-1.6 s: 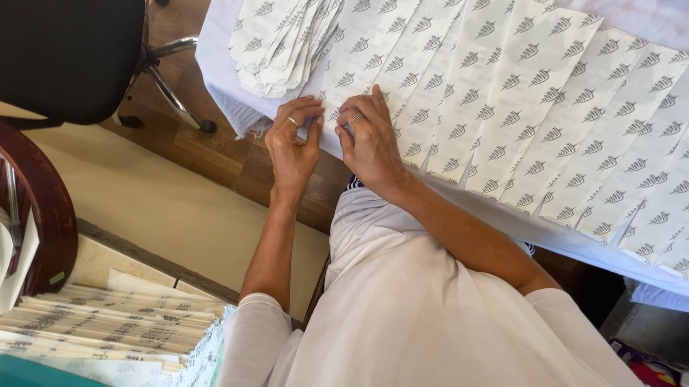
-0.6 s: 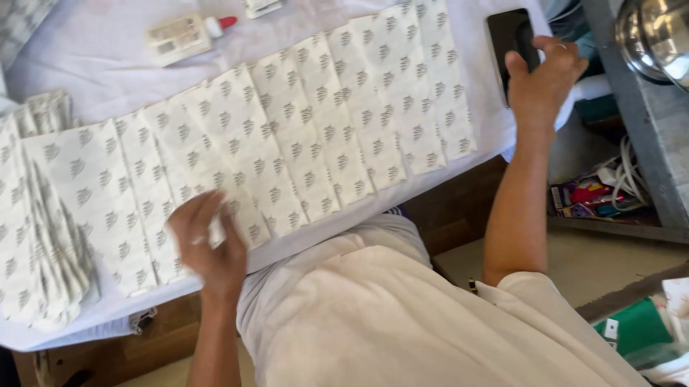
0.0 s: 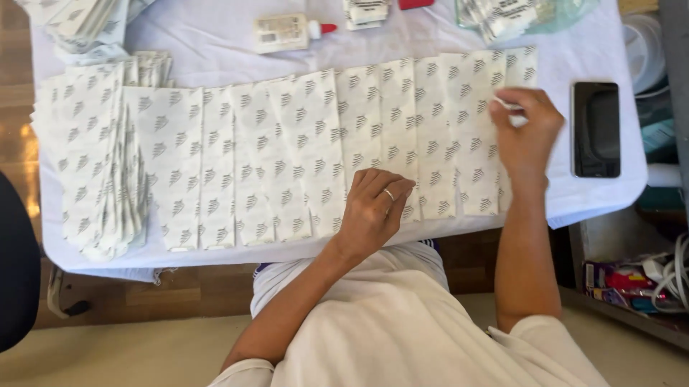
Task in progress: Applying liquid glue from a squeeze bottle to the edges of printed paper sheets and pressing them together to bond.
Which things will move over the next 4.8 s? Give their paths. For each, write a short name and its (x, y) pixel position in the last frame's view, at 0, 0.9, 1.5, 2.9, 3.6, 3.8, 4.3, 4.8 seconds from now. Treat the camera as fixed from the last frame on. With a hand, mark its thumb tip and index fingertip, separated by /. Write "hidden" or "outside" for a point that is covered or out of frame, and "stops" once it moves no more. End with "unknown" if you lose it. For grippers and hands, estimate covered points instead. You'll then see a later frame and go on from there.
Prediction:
white glue bottle with red tip: (287, 32) (454, 124) (609, 208) (587, 212) (591, 212) (568, 212) (598, 213) (531, 212)
left hand: (407, 185)/(411, 186) (443, 188)/(449, 179) (503, 193)/(511, 191) (512, 218)/(513, 190) (493, 191)/(513, 187) (489, 194)/(514, 186) (477, 184)/(481, 190) (466, 221)/(473, 199)

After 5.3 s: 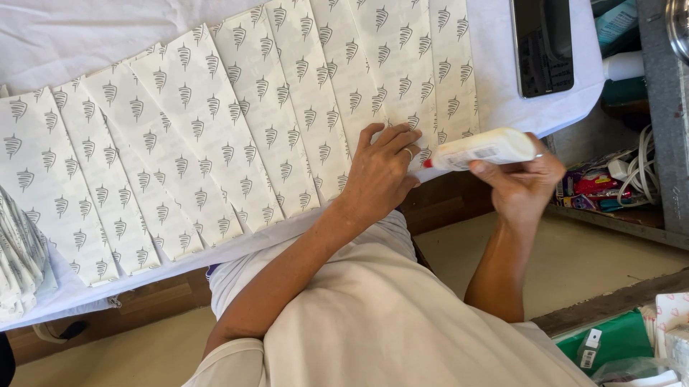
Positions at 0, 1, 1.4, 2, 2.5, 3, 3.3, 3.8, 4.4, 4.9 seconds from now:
white glue bottle with red tip: (484, 151) (495, 149) (471, 152) (456, 155) (423, 164) (434, 161) (426, 162) (416, 163) (421, 161) (376, 173)
left hand: (415, 178)/(416, 152) (391, 155)/(414, 151) (401, 155)/(416, 150) (374, 178)/(376, 170) (376, 192)/(374, 169) (371, 175)/(376, 168) (365, 171)/(376, 170) (363, 170)/(375, 170) (329, 189)/(329, 185) (334, 211)/(328, 190)
right hand: (474, 163)/(493, 145) (484, 160)/(507, 141) (466, 163)/(488, 145) (450, 167)/(469, 146) (416, 176)/(433, 158) (426, 174)/(444, 155) (419, 174)/(436, 155) (413, 177)/(428, 158) (418, 173)/(434, 150) (375, 187)/(386, 166)

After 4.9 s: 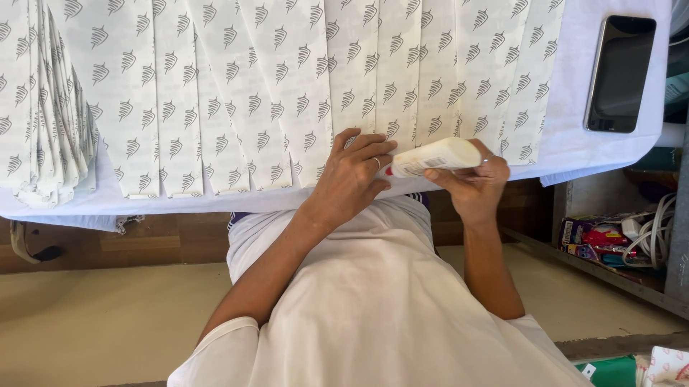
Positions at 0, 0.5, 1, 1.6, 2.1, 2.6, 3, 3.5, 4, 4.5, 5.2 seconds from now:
white glue bottle with red tip: (435, 158) (475, 159) (445, 159) (455, 158) (447, 152) (389, 159) (425, 157) (391, 162) (387, 159) (428, 153) (342, 162)
left hand: (387, 183)/(390, 160) (391, 171)/(391, 157) (380, 158)/(390, 158) (380, 156)/(391, 157) (347, 171)/(349, 166) (346, 188)/(345, 166) (350, 180)/(347, 165) (337, 168)/(345, 168) (333, 166)/(344, 168) (313, 165)/(316, 166) (303, 196)/(298, 174)
right hand: (430, 171)/(447, 154) (470, 169)/(488, 152) (437, 172)/(456, 156) (449, 169)/(468, 151) (441, 163)/(460, 144) (390, 175)/(403, 155) (422, 170)/(435, 151) (389, 176)/(404, 156) (386, 174)/(401, 154) (423, 164)/(441, 142) (347, 176)/(357, 156)

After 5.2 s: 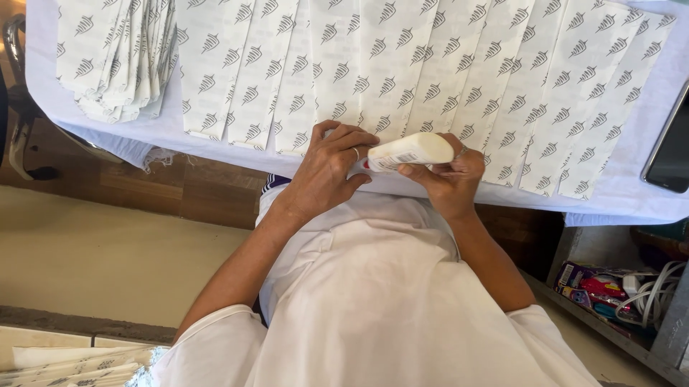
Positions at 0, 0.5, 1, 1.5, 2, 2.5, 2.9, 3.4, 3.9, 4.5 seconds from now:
white glue bottle with red tip: (410, 153) (434, 156) (443, 157) (437, 152) (399, 140) (372, 139) (398, 139) (399, 141) (384, 136) (343, 130)
left hand: (368, 176)/(372, 153) (372, 162)/(375, 152) (360, 152)/(374, 153) (358, 151)/(374, 153) (322, 156)/(320, 146) (325, 166)/(319, 144) (325, 155)/(319, 143) (306, 148)/(316, 147) (297, 147)/(313, 146) (276, 156)/(270, 139)
right hand: (411, 167)/(427, 151) (431, 170)/(448, 152) (436, 170)/(453, 153) (431, 168)/(450, 147) (398, 154)/(414, 133) (374, 153)/(386, 132) (396, 154)/(411, 133) (398, 157)/(412, 137) (385, 152)/(398, 130) (341, 145)/(351, 124)

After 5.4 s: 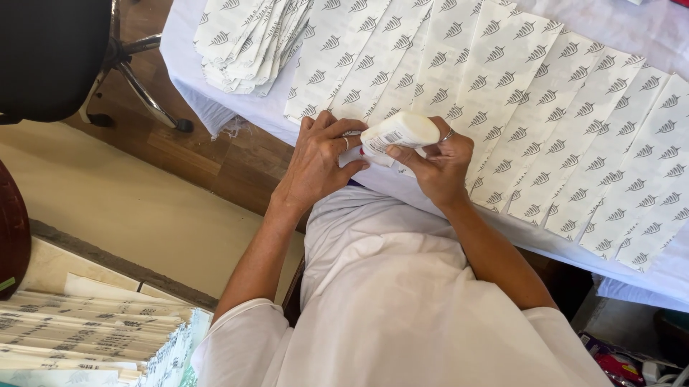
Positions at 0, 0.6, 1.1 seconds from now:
white glue bottle with red tip: (398, 134) (413, 144) (420, 147)
left hand: (366, 165)/(367, 142) (368, 147)/(369, 139) (360, 150)/(369, 141)
right hand: (397, 150)/(411, 132) (412, 160)/(426, 144) (409, 157)/(429, 148)

